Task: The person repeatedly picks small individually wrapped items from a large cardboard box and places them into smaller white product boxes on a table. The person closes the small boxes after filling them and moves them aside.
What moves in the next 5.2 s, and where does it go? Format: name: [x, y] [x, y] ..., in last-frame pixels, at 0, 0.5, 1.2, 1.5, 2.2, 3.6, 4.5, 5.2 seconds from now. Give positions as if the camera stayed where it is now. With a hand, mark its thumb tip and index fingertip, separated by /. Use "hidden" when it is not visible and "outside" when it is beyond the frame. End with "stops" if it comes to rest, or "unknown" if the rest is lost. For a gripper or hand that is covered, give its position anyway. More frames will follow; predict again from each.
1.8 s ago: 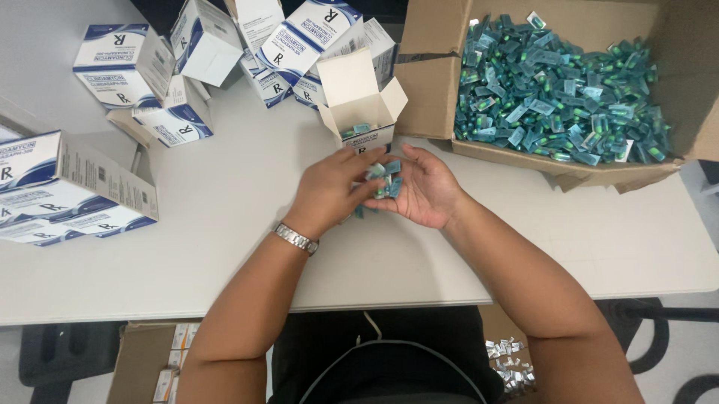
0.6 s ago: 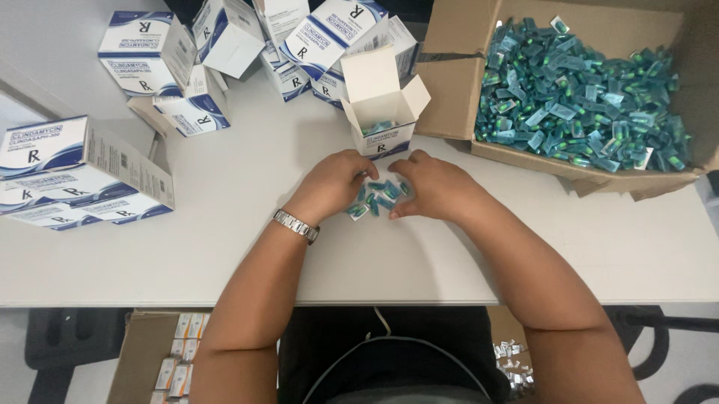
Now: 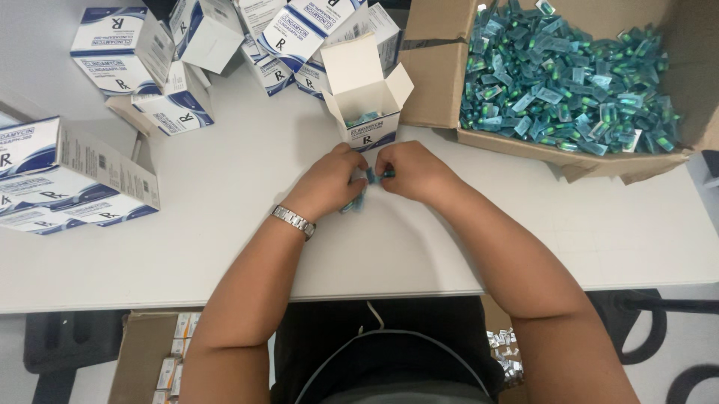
bunch of teal wrapped capsules: [362, 191] [361, 191] [347, 200] [347, 200] [347, 200] [359, 177] [378, 167] [383, 154]
bunch of teal wrapped capsules: [386, 173] [392, 155] [390, 172] [389, 159] [387, 120] hidden hidden hidden
left hand: [363, 184]/[362, 169] [359, 185]/[373, 171] [362, 181]/[360, 172] [361, 171]/[357, 163] [321, 123]/[330, 114] [345, 163]/[351, 156] [377, 172]/[385, 148] [347, 195]/[344, 190]
right hand: [384, 183]/[382, 172] [394, 147]/[378, 148] [385, 186]/[395, 171] [376, 162]/[380, 160] [397, 103]/[386, 109] [366, 177]/[364, 169] [384, 140]/[366, 149] [388, 127]/[371, 132]

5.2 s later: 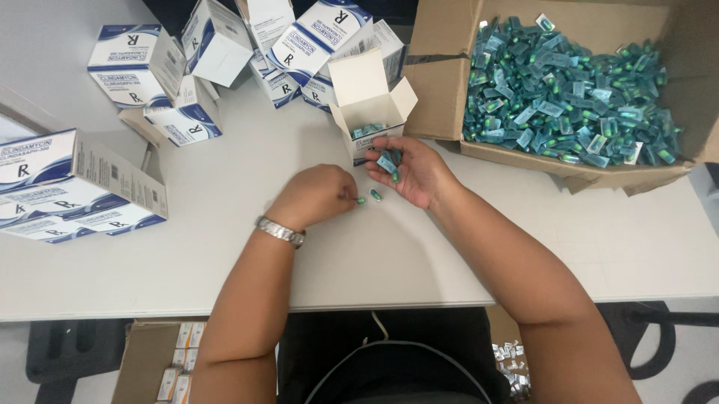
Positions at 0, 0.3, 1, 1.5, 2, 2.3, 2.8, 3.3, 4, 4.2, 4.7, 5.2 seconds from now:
open white and blue medicine box: [371, 120] [371, 120] [371, 120] [371, 120] [371, 120] [371, 120] [371, 120] [371, 120] [371, 120] [371, 120] [380, 110] [342, 128]
bunch of teal wrapped capsules: [388, 165] [373, 176] hidden hidden hidden hidden hidden hidden hidden hidden hidden hidden
bunch of teal wrapped capsules: hidden hidden hidden [560, 82] [561, 64] [431, 125] [386, 183] [388, 183] [382, 180] [365, 147] hidden hidden
left hand: [352, 205]/[349, 200] [357, 176]/[363, 156] [379, 207]/[382, 203] [413, 191]/[419, 188] [385, 165]/[400, 169] [359, 144]/[403, 165] [353, 143]/[400, 164] [354, 145]/[399, 166] [372, 160]/[392, 164] [370, 142]/[379, 132] [388, 103]/[400, 87] [346, 146]/[338, 142]
right hand: [393, 138]/[376, 144] [375, 150]/[358, 158] [448, 86]/[451, 45] [545, 92]/[557, 68] [544, 68]/[557, 49] [426, 142]/[423, 124] [393, 164]/[387, 158] [397, 163]/[392, 163] [402, 157]/[387, 144] [428, 115]/[417, 100] [515, 94]/[526, 64] [515, 95]/[515, 78]

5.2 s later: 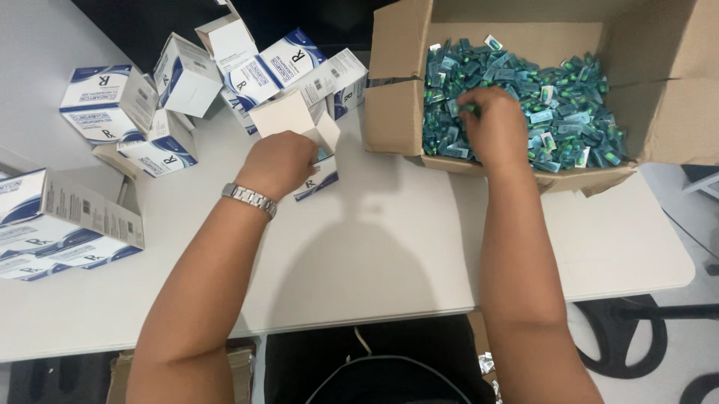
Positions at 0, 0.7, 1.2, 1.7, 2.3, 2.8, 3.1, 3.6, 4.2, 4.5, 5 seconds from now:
open white and blue medicine box: [306, 155] [289, 160] stops
bunch of teal wrapped capsules: [469, 109] [355, 201] [347, 210] [347, 212] [347, 213] [346, 205] [342, 196] [304, 154] hidden hidden hidden
left hand: [312, 171]/[305, 168] [340, 176]/[370, 186] [330, 176]/[370, 189] [344, 188]/[372, 191] [327, 175]/[369, 189] [345, 204]/[359, 176] [335, 180]/[355, 180] [320, 152]/[319, 152] [322, 154]/[322, 146] [329, 175]/[357, 171] [354, 186]/[375, 181]
right hand: [463, 114]/[461, 100] [350, 202]/[342, 192] [360, 189]/[355, 181] [369, 180]/[366, 175] [362, 202]/[362, 193] [363, 171]/[370, 165] [354, 185]/[359, 177] [397, 113]/[361, 135] [374, 146]/[359, 135] [364, 168]/[348, 152] [465, 149]/[478, 114]

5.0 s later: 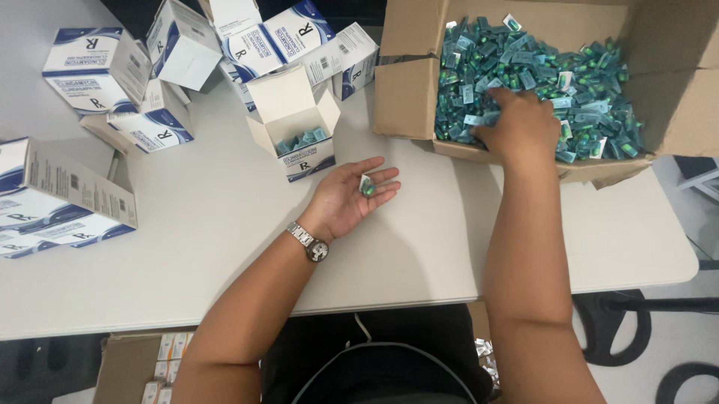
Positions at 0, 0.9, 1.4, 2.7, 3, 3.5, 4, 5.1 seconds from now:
bunch of teal wrapped capsules: hidden [376, 188] [380, 191] [379, 190] [380, 182] [370, 174] [367, 175] [362, 171]
few teal wrapped capsules: hidden [403, 163] [405, 146] [413, 153] [422, 153] [419, 154] [447, 120] [407, 135]
left hand: [361, 166]/[383, 161] [359, 160]/[395, 168] [356, 155]/[398, 170] [364, 165]/[396, 168] [368, 178]/[395, 158] [366, 169]/[379, 155] stops
right hand: [480, 130]/[496, 93] [394, 179]/[379, 162] [390, 157]/[385, 148] [391, 153]/[390, 149] [401, 146]/[400, 142] [398, 148]/[399, 145] [442, 98]/[439, 98] [420, 101]/[397, 113]

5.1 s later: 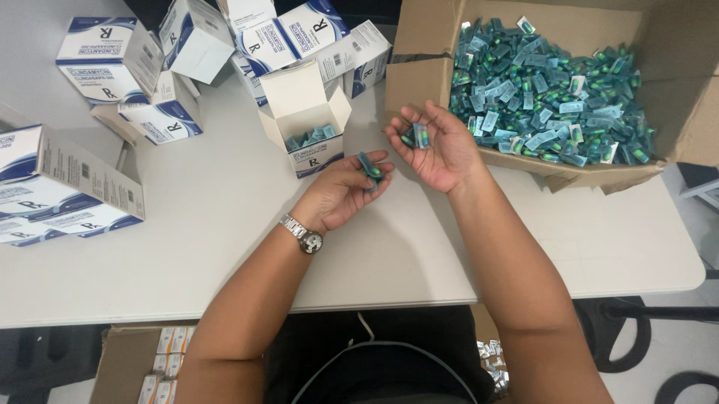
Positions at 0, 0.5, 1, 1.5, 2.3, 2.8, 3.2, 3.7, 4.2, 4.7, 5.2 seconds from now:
few teal wrapped capsules: [417, 136] [405, 140] [403, 144] [393, 154] hidden hidden hidden hidden hidden hidden hidden
left hand: [371, 178]/[385, 155] [333, 91]/[325, 98] [354, 127]/[356, 112] [386, 167]/[388, 146] [383, 158]/[381, 150] [364, 140]/[359, 143] [293, 112]/[288, 122] [269, 107]/[267, 118] [278, 110]/[274, 119] [339, 137]/[335, 144] [367, 148]/[403, 158]
right hand: [431, 102]/[407, 113] [431, 99]/[389, 112] [414, 123]/[385, 111] [403, 139]/[370, 122] [507, 80]/[505, 78] [491, 126]/[506, 115] [491, 119]/[502, 114] [351, 89]/[361, 87] [298, 117]/[289, 109] [490, 138]/[503, 95] [462, 112]/[463, 98]

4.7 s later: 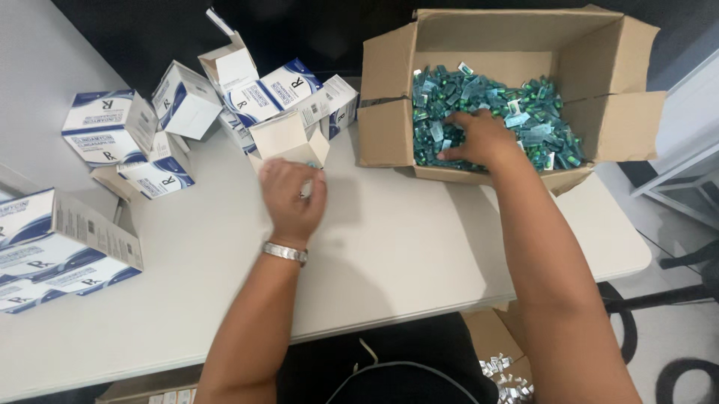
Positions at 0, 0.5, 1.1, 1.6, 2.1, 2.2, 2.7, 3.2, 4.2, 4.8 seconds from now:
left hand: [320, 172]/[317, 178] [344, 180]/[377, 185] [337, 181]/[369, 182] [335, 192]/[369, 183] [326, 175]/[370, 177] [321, 176]/[367, 180] [347, 204]/[367, 183] [321, 174]/[357, 181] [287, 147]/[297, 137] [331, 177]/[329, 172]
right hand: [447, 160]/[452, 124] [420, 141]/[418, 130] [393, 166]/[392, 159] [362, 199]/[359, 187] [357, 204]/[356, 185] [364, 213]/[357, 188] [365, 209]/[361, 190] [349, 219]/[333, 193] [467, 134]/[460, 124] [446, 135]/[447, 119]

